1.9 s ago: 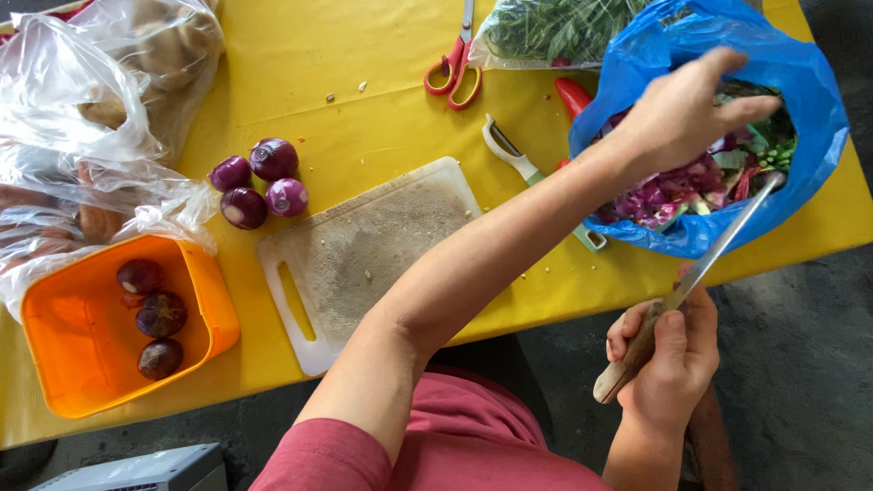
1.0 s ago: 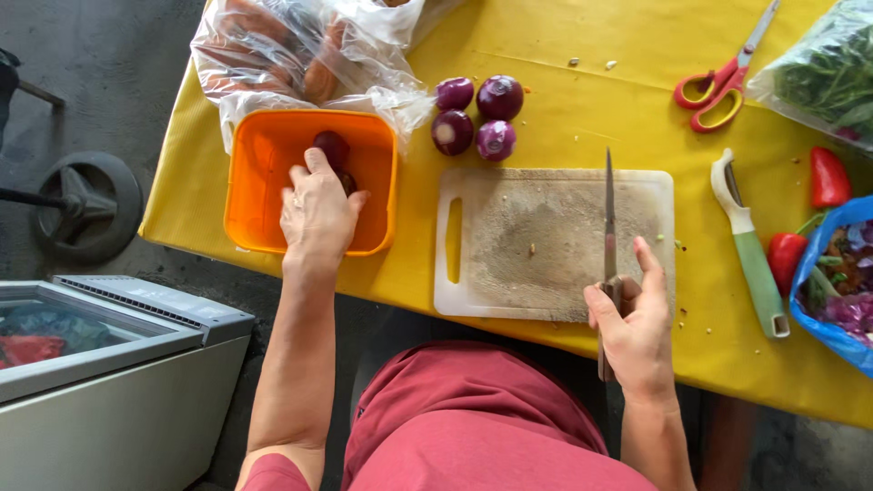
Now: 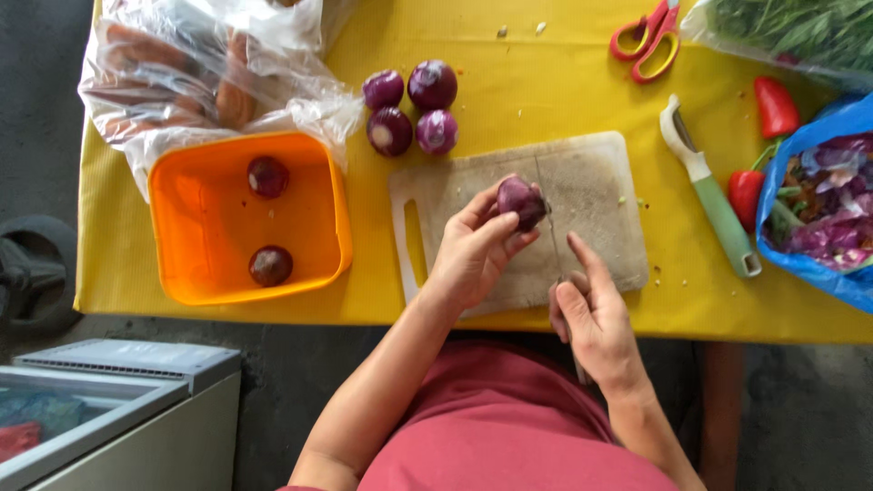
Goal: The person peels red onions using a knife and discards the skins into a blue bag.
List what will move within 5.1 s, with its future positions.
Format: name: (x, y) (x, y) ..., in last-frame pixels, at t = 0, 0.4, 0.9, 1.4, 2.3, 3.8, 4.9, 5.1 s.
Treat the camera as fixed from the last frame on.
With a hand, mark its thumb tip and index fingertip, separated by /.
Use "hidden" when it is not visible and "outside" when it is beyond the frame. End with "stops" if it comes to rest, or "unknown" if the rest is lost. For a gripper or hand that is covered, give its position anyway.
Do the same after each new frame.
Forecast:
wooden-handled kitchen knife: (559, 270) (544, 263) (541, 262) (537, 239) (548, 252) (584, 237) (559, 249) (572, 238)
red onion: (521, 203) (525, 214) (516, 224) (511, 224) (510, 236) (518, 251) (533, 246) (518, 238)
left hand: (510, 212)/(516, 179) (513, 220)/(522, 195) (517, 229)/(519, 205) (526, 242)/(511, 205) (526, 260)/(514, 206) (526, 269)/(530, 230) (545, 251)/(539, 231) (533, 247)/(521, 218)
right hand: (562, 281)/(573, 233) (545, 295)/(568, 238) (535, 282)/(559, 217) (532, 259)/(550, 203) (554, 277)/(574, 211) (587, 240)/(574, 206) (554, 234)/(550, 215) (576, 236)/(570, 216)

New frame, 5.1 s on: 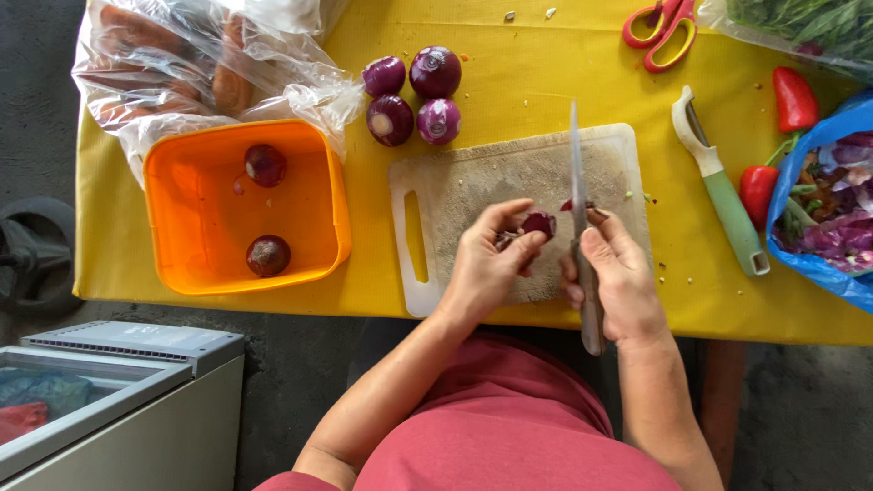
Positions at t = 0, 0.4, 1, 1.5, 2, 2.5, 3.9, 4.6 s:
wooden-handled kitchen knife: (582, 235) (569, 262) (538, 256) (541, 246) (562, 239) (575, 236) (566, 251) (541, 254)
red onion: (527, 232) (509, 235) (494, 242) (506, 247) (498, 240) (495, 237) (488, 240) (486, 242)
left hand: (542, 242)/(530, 211) (523, 233)/(520, 212) (520, 237)/(516, 217) (526, 246)/(521, 220) (527, 235)/(525, 210) (511, 231)/(511, 201) (516, 238)/(515, 206) (524, 241)/(517, 219)
right hand: (587, 232)/(581, 211) (570, 267)/(570, 207) (539, 282)/(549, 218) (543, 264)/(545, 232) (571, 251)/(556, 240) (579, 238)/(563, 229) (558, 263)/(559, 213) (538, 277)/(546, 224)

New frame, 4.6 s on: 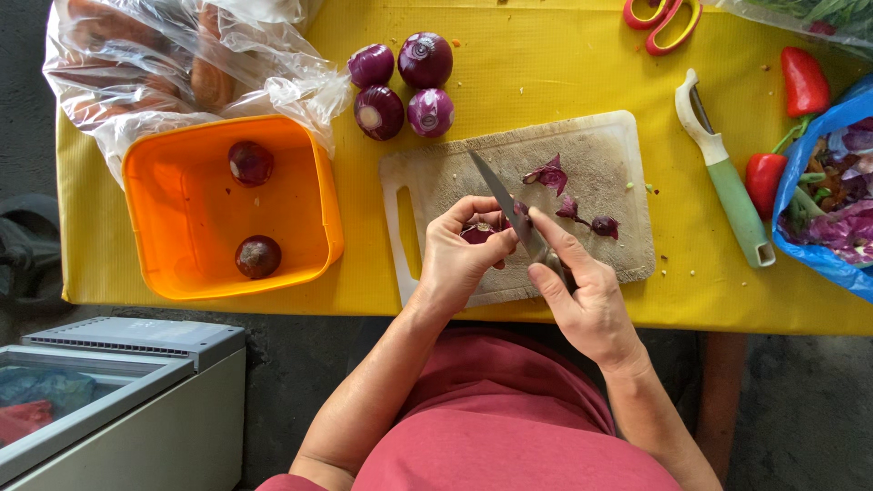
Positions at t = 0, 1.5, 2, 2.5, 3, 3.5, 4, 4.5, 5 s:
wooden-handled kitchen knife: (535, 245) (535, 242) (535, 244) (537, 233) (560, 232) (537, 245) (532, 240) (560, 233) (538, 233)
red onion: (479, 235) (487, 237) (490, 236) (494, 240) (501, 254) (488, 241) (481, 240) (503, 251) (506, 252)
left hand: (517, 232)/(510, 209) (520, 236)/(519, 221) (522, 234)/(524, 221) (526, 234)/(521, 217) (507, 224)/(518, 206) (522, 236)/(519, 220) (519, 237)/(513, 215) (504, 220)/(511, 208) (513, 225)/(517, 204)
right hand: (532, 269)/(539, 214) (530, 266)/(545, 202) (528, 266)/(553, 199) (533, 255)/(547, 203) (564, 238)/(550, 200) (531, 270)/(550, 204) (533, 262)/(541, 210) (562, 240)/(541, 222) (533, 258)/(544, 203)

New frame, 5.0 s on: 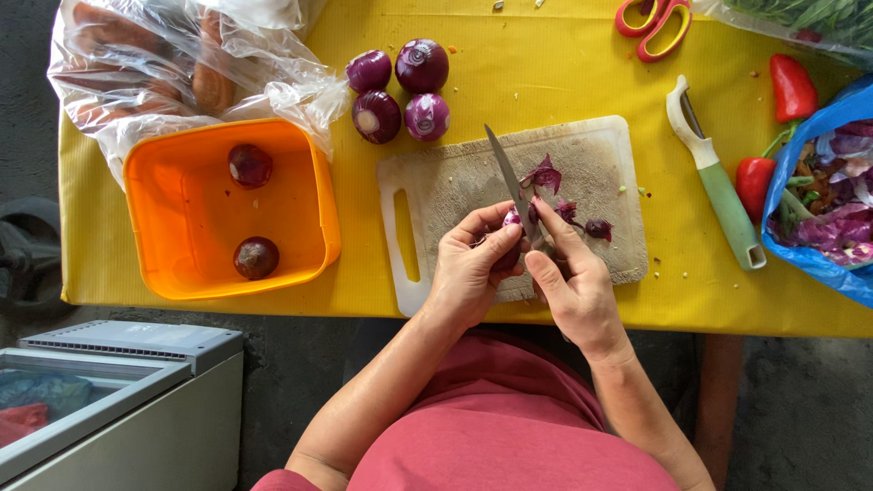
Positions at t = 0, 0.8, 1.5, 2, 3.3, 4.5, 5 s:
wooden-handled kitchen knife: (533, 235) (552, 235) (555, 239) (580, 233) (608, 231) (659, 198) (659, 198)
red onion: (502, 254) (500, 254) (498, 240) (501, 250) hidden (454, 219) (472, 217)
small red onion bulb: (518, 217) (524, 220) (531, 216) (512, 221) (400, 94) stops
left hand: (510, 227)/(514, 207) (508, 227)/(518, 209) (515, 228)/(521, 207) (506, 231)/(513, 202) (554, 226)/(558, 192) (474, 209)/(464, 188) (490, 213)/(480, 189)
right hand: (529, 259)/(539, 205) (570, 243)/(540, 230) (579, 249)/(542, 229) (602, 238)/(563, 224) (638, 238)/(566, 221) (536, 177)/(536, 185) outside

